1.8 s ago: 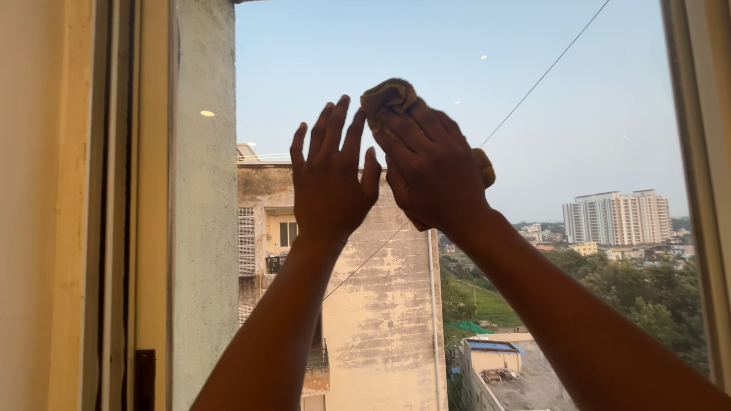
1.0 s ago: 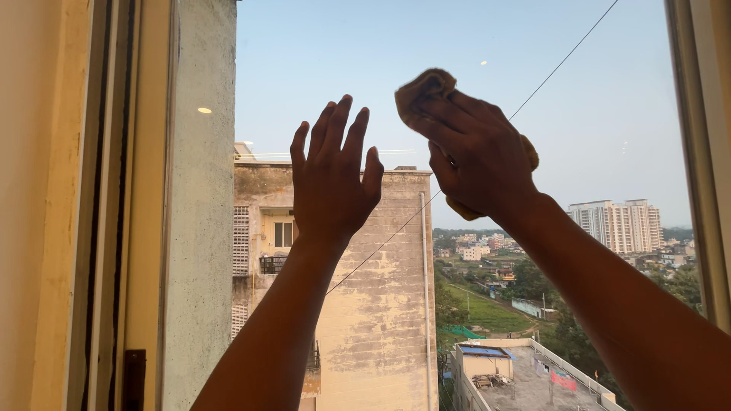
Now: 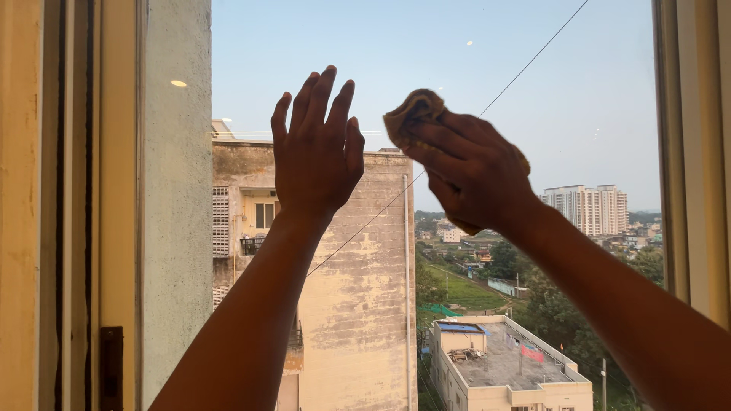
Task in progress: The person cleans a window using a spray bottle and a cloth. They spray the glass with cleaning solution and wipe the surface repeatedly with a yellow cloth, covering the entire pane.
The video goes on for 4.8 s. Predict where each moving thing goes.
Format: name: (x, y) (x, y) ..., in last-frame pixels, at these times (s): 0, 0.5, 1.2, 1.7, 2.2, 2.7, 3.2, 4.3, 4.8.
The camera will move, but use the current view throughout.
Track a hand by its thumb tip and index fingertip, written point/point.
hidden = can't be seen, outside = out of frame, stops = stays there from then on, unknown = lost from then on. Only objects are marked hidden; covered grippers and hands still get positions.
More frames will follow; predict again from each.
yellow cloth: (455, 155) (429, 102) (450, 149) (422, 100) (446, 154) (461, 106) (418, 145) (513, 118) (410, 132)
left hand: (350, 123)/(345, 84) (353, 122)/(346, 82) (349, 125)/(341, 85) (352, 124)/(342, 85) (345, 129)/(340, 90) (345, 130)/(340, 89) (345, 133)/(341, 92) (342, 138)/(335, 98) (341, 137)/(332, 98)
right hand: (429, 164)/(407, 144) (404, 106)/(385, 71) (424, 161)/(410, 146) (399, 111)/(381, 72) (423, 160)/(402, 140) (436, 96)/(435, 65) (392, 146)/(369, 113) (495, 103)/(497, 84) (382, 117)/(382, 107)

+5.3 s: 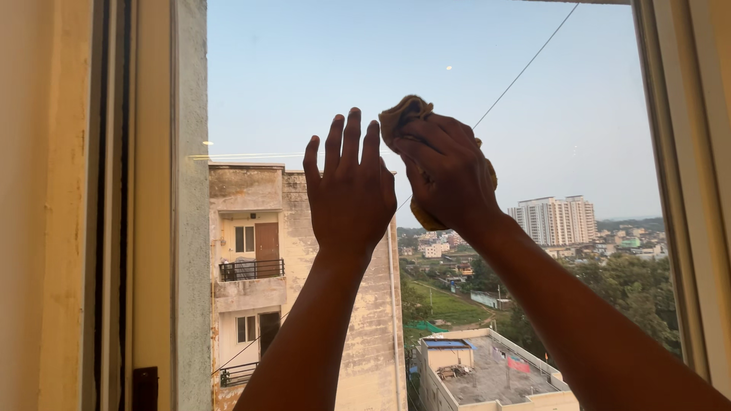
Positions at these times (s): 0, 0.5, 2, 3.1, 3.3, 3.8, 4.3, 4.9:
yellow cloth: (436, 160) (481, 145) (580, 246) outside outside outside outside outside
left hand: (380, 166)/(369, 124) (378, 165)/(369, 126) (409, 281)/(402, 236) outside outside outside outside outside
right hand: (403, 154)/(397, 144) (453, 142)/(449, 128) (560, 258)/(531, 215) outside outside outside outside outside

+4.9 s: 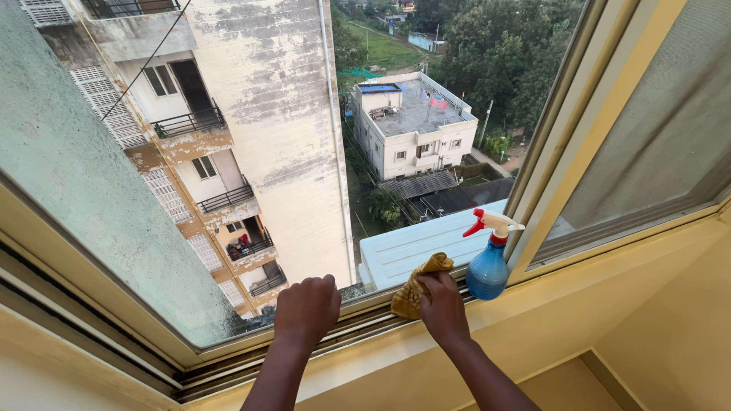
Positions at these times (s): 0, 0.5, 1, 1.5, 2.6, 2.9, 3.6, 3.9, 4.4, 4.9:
yellow cloth: (418, 287) (420, 286) (435, 282) (435, 282) (435, 282) hidden hidden hidden hidden hidden
blue spray bottle: (490, 259) (490, 259) (490, 259) (485, 261) (498, 221) (510, 109) outside outside outside outside
left hand: (334, 290)/(324, 298) (347, 293)/(338, 300) (366, 284)/(356, 290) (366, 283)/(356, 288) (358, 215)/(348, 220) (343, 61)/(330, 68) outside outside unknown
right hand: (420, 296)/(420, 277) (427, 291)/(426, 274) (487, 262)/(490, 270) (478, 249)/(499, 237) (494, 168)/(497, 151) (517, 18)/(516, 1) outside outside unknown

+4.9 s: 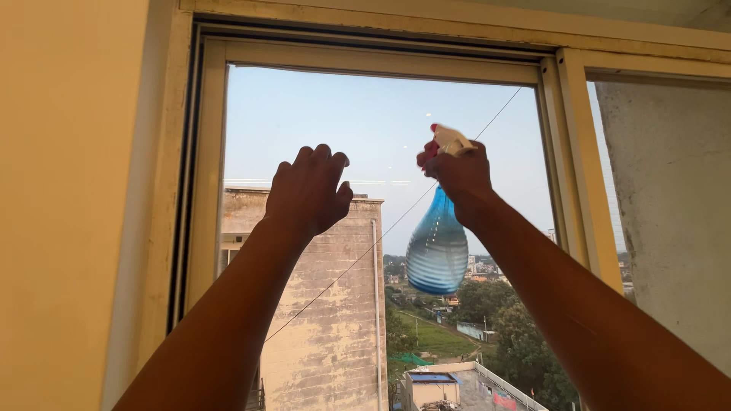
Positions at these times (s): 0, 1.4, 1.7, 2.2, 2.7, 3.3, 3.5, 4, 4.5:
blue spray bottle: (440, 217) (519, 204) (500, 203) (465, 213) (430, 226) (398, 226) (384, 222) (354, 226) (344, 244)
left hand: (343, 188)/(337, 168) (411, 183)/(407, 166) (391, 182)/(387, 163) (363, 182)/(357, 160) (356, 187)/(350, 163) (329, 189)/(320, 162) (315, 192)/(305, 162) (286, 200)/(278, 165) (284, 211)/(276, 176)
right hand: (425, 165)/(430, 127) (515, 147)/(519, 121) (501, 146)/(506, 119) (463, 152)/(464, 125) (417, 167)/(421, 140) (388, 161)/(393, 151) (376, 158)/(380, 151) (341, 158)/(347, 137) (322, 175)/(330, 150)

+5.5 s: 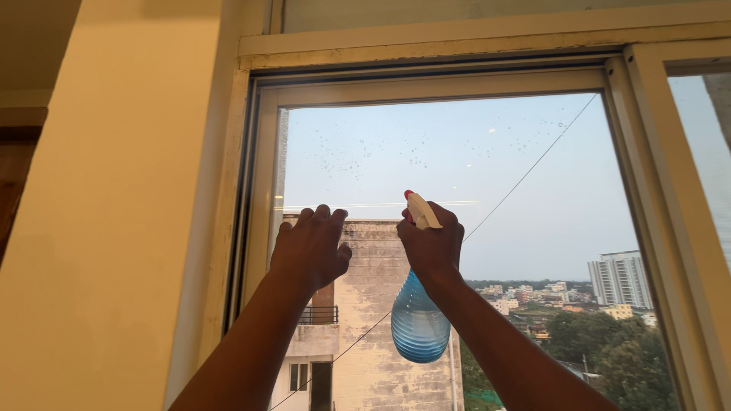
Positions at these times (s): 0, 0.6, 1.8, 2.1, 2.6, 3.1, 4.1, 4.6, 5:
blue spray bottle: (420, 288) (485, 284) (483, 282) (533, 279) (609, 287) (620, 278) (476, 265) (406, 293) (383, 338)
left hand: (342, 252)/(338, 218) (397, 251)/(391, 218) (409, 247)/(404, 216) (442, 247)/(436, 215) (490, 246)/(484, 216) (502, 241)/(494, 211) (400, 236)/(395, 202) (331, 250)/(327, 215) (310, 275)/(307, 239)
right hand: (403, 225)/(409, 197) (468, 221)/(472, 195) (459, 210)/(464, 188) (511, 209)/(511, 187) (590, 212)/(587, 198) (603, 205)/(604, 188) (466, 197)/(465, 173) (390, 228)/(394, 203) (362, 265)/(363, 255)

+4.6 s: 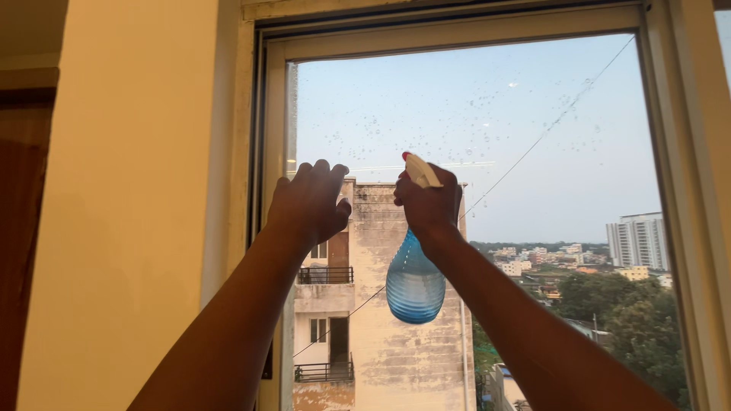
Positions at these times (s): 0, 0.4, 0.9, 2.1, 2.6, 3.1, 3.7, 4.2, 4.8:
blue spray bottle: (416, 248) (394, 289) (440, 311) (691, 321) (715, 320) (654, 310) (572, 300) (643, 304) (675, 321)
left hand: (343, 207)/(338, 173) (323, 231)/(319, 197) (357, 252)/(358, 209) (548, 260)/(549, 215) (571, 258)/(570, 213) (523, 255)/(525, 211) (464, 259)/(464, 217) (509, 252)/(512, 207) (527, 258)/(531, 213)
right hand: (401, 184)/(404, 159) (373, 221)/(374, 212) (425, 242)/(423, 234) (662, 233)/(656, 231) (686, 225)/(677, 225) (633, 224)/(633, 202) (553, 223)/(552, 202) (618, 213)/(616, 207) (646, 227)/(645, 223)

